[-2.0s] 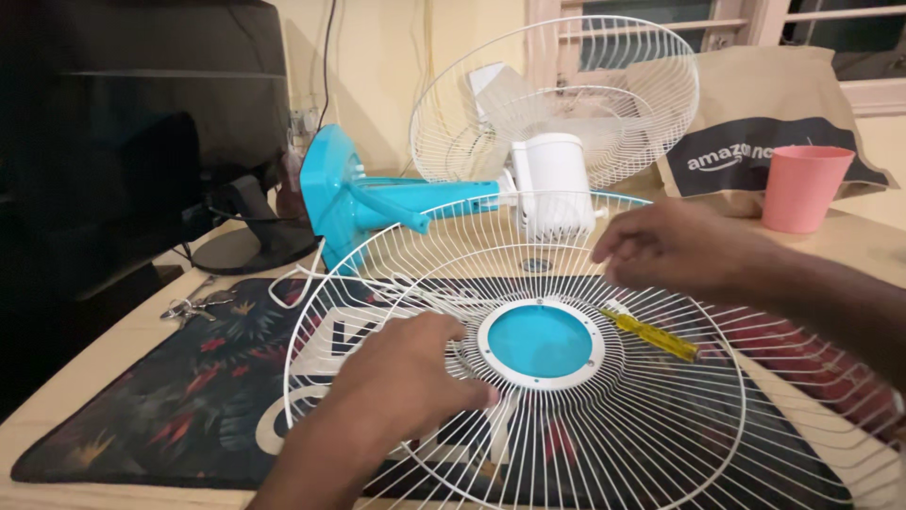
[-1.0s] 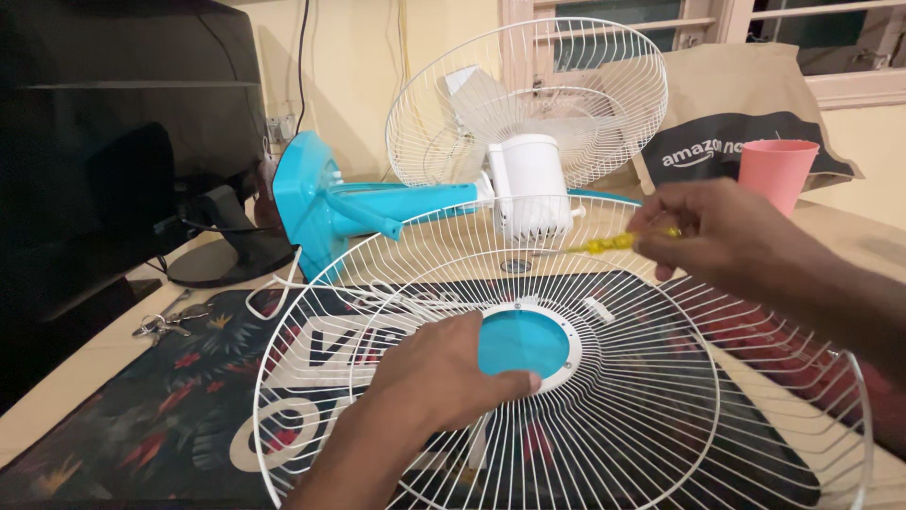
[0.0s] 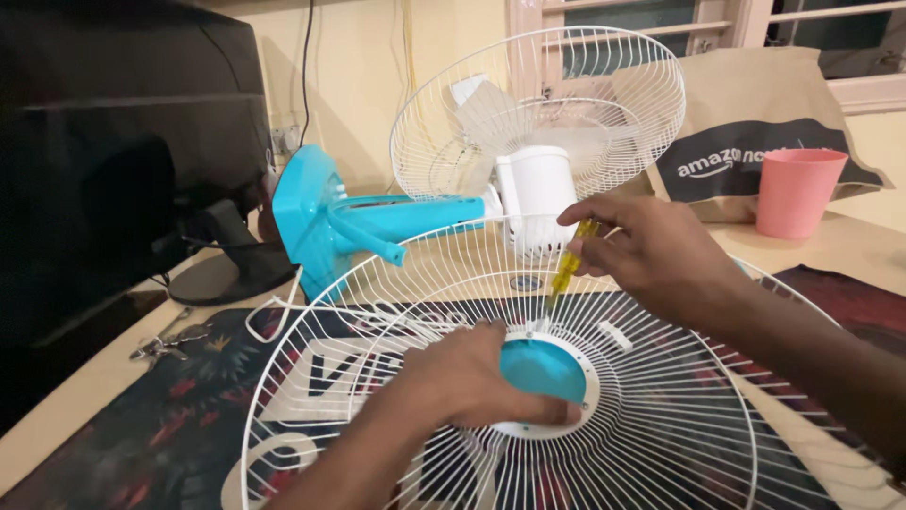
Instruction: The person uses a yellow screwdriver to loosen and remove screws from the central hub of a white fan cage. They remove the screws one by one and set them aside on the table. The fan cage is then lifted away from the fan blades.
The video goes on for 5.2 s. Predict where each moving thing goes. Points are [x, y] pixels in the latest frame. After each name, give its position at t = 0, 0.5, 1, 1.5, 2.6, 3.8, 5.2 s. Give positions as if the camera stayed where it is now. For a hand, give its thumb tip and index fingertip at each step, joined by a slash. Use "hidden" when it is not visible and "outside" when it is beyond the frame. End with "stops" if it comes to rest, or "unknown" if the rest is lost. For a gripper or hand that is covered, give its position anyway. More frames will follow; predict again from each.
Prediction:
yellow screwdriver: [565, 273] [559, 264] [553, 265] [545, 269] [538, 276] [557, 272] [547, 272]
left hand: [568, 419]/[496, 357] [563, 421]/[500, 359] [561, 417]/[494, 350] [561, 417]/[490, 345] [564, 419]/[495, 357] [532, 446]/[460, 328] [539, 435]/[451, 341]
right hand: [568, 245]/[566, 225] [569, 241]/[564, 219] [563, 244]/[558, 222] [552, 245]/[549, 222] [541, 254]/[528, 238] [560, 247]/[589, 225] [543, 247]/[570, 229]

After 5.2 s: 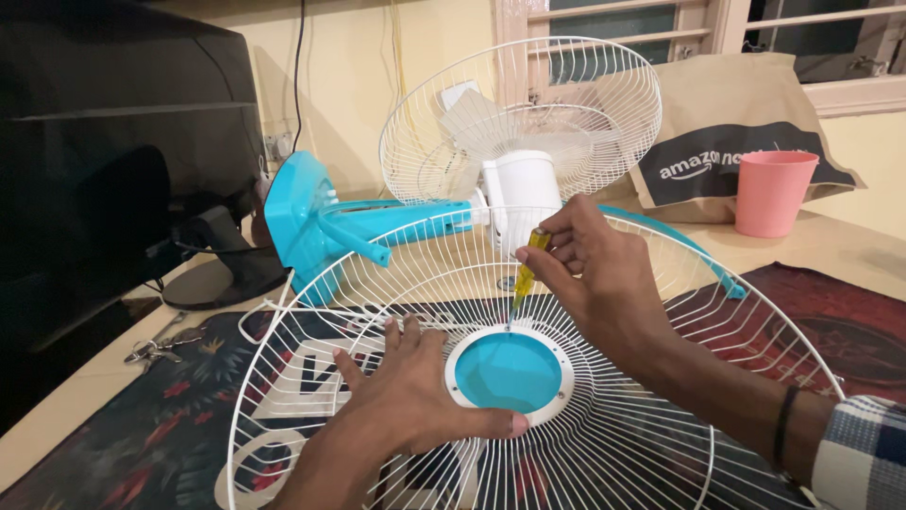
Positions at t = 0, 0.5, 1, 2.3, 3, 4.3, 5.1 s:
right hand: [522, 253]/[548, 236] [518, 259]/[533, 236] [518, 269]/[498, 246] [521, 253]/[538, 231] [512, 258]/[513, 229] [518, 252]/[540, 226] [509, 266]/[526, 234]

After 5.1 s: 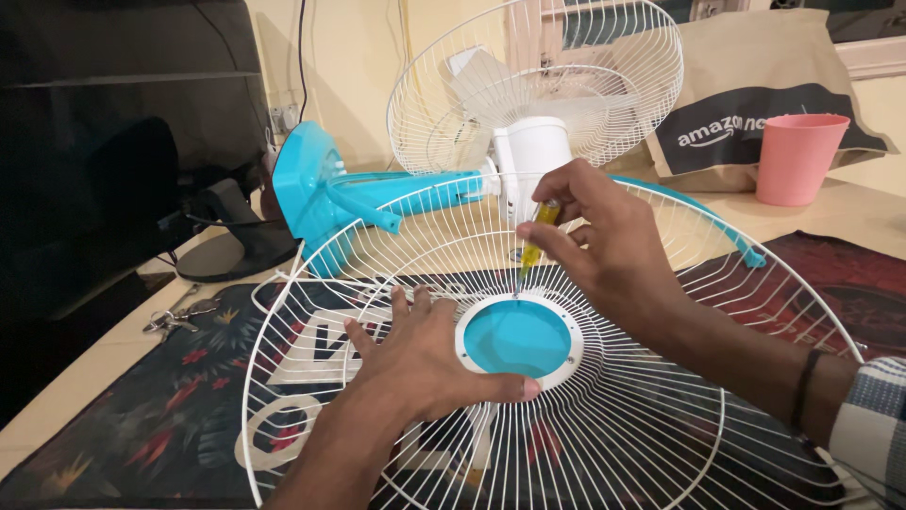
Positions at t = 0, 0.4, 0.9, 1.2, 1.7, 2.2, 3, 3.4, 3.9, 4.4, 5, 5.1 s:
right hand: [523, 233]/[540, 200] [530, 228]/[541, 193] [526, 229]/[523, 199] [529, 224]/[541, 201] [539, 224]/[532, 190] [523, 234]/[542, 199] [527, 230]/[530, 197] [536, 223]/[551, 188] [538, 227]/[533, 185] [522, 238]/[535, 194] [522, 232]/[532, 199] [529, 228]/[543, 195]

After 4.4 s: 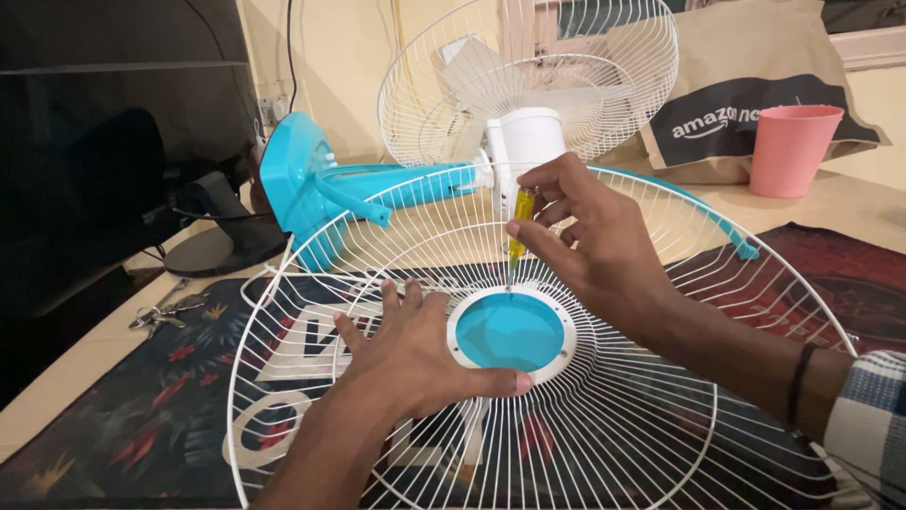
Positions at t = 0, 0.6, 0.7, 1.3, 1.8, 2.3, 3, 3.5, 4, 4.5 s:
right hand: [515, 231]/[528, 187] [514, 226]/[525, 192] [521, 222]/[536, 187] [539, 210]/[552, 173] [534, 213]/[523, 181] [527, 221]/[533, 180] [525, 221]/[533, 186] [521, 221]/[521, 192] [532, 218]/[515, 185] [525, 222]/[531, 189]

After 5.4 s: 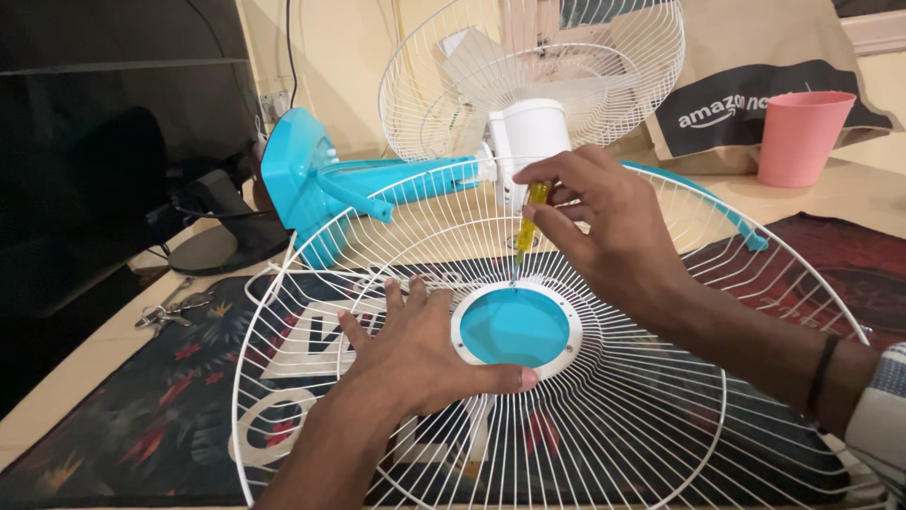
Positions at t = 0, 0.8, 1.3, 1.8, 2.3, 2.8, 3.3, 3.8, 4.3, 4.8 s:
right hand: [530, 213]/[526, 177] [525, 213]/[534, 177] [523, 213]/[518, 183] [534, 212]/[525, 178] [528, 215]/[536, 173] [524, 221]/[508, 185] [527, 216]/[534, 177] [525, 220]/[507, 186] [531, 217]/[532, 179] [530, 219]/[518, 190]

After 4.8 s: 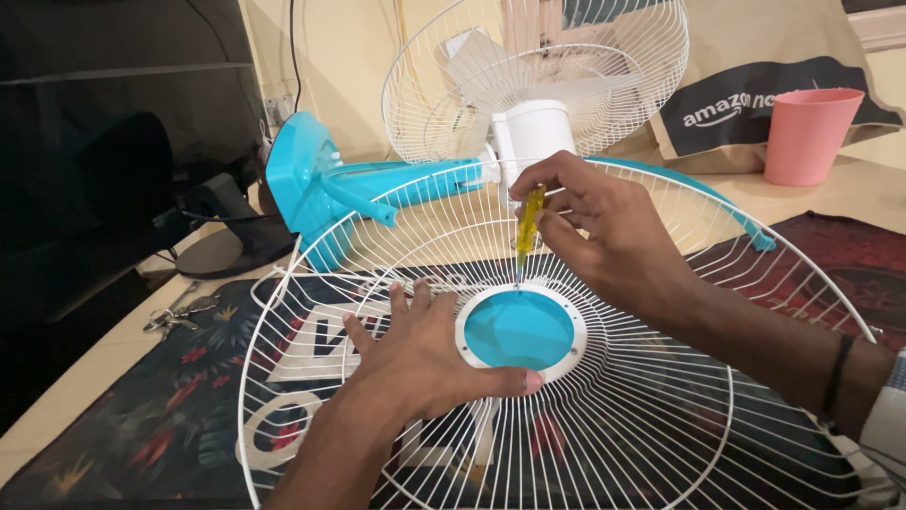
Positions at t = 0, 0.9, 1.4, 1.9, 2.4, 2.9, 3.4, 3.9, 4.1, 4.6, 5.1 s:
yellow screwdriver: [527, 237] [522, 238] [528, 238] [589, 190] [627, 205] [563, 227] [577, 286] [610, 311] stops
small metal screw: [517, 286] [516, 288] [515, 288] [521, 337] [521, 337] [521, 337] [521, 337] [521, 337] [521, 337] [536, 295] [551, 252]
right hand: [533, 223]/[521, 194] [525, 221]/[522, 188] [544, 219]/[539, 176] [602, 146]/[611, 114] [619, 131]/[617, 140] [582, 205]/[625, 198] [597, 304]/[614, 278] [548, 312]/[552, 287] [532, 327]/[513, 308] [524, 351]/[518, 343] [566, 255]/[551, 251]

